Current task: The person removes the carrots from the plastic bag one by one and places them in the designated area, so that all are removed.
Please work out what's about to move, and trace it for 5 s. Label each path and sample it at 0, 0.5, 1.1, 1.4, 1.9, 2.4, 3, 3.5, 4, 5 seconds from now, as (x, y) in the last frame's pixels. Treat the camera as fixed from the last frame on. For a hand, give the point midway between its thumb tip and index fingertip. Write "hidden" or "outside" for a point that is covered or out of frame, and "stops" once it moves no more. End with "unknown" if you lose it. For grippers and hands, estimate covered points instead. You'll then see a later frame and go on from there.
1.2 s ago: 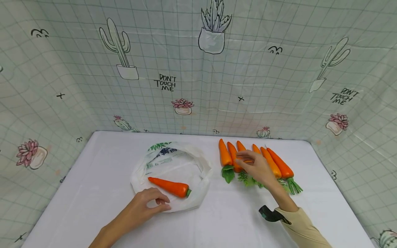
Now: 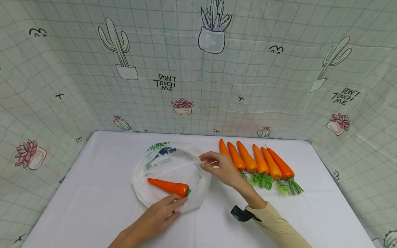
orange toy carrot with green stem: (171, 187) (171, 187) (171, 187) (171, 187) (172, 186) (174, 180) (182, 169) (189, 156) (201, 143) (231, 139)
left hand: (187, 206) (189, 210) (192, 213) (191, 213) (190, 214) (192, 214) (191, 214) (188, 208) (185, 203) (156, 174)
right hand: (202, 161) (188, 167) (174, 179) (173, 184) (175, 188) (178, 181) (183, 169) (189, 156) (203, 144) (233, 140)

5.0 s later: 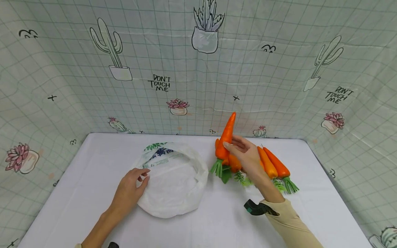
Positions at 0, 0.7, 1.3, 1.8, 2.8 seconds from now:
orange toy carrot with green stem: (226, 139) (249, 140) (268, 142) (284, 144) (302, 146)
left hand: (152, 175) (138, 171) stops
right hand: (228, 140) (251, 140) (269, 143) (285, 144) (303, 147)

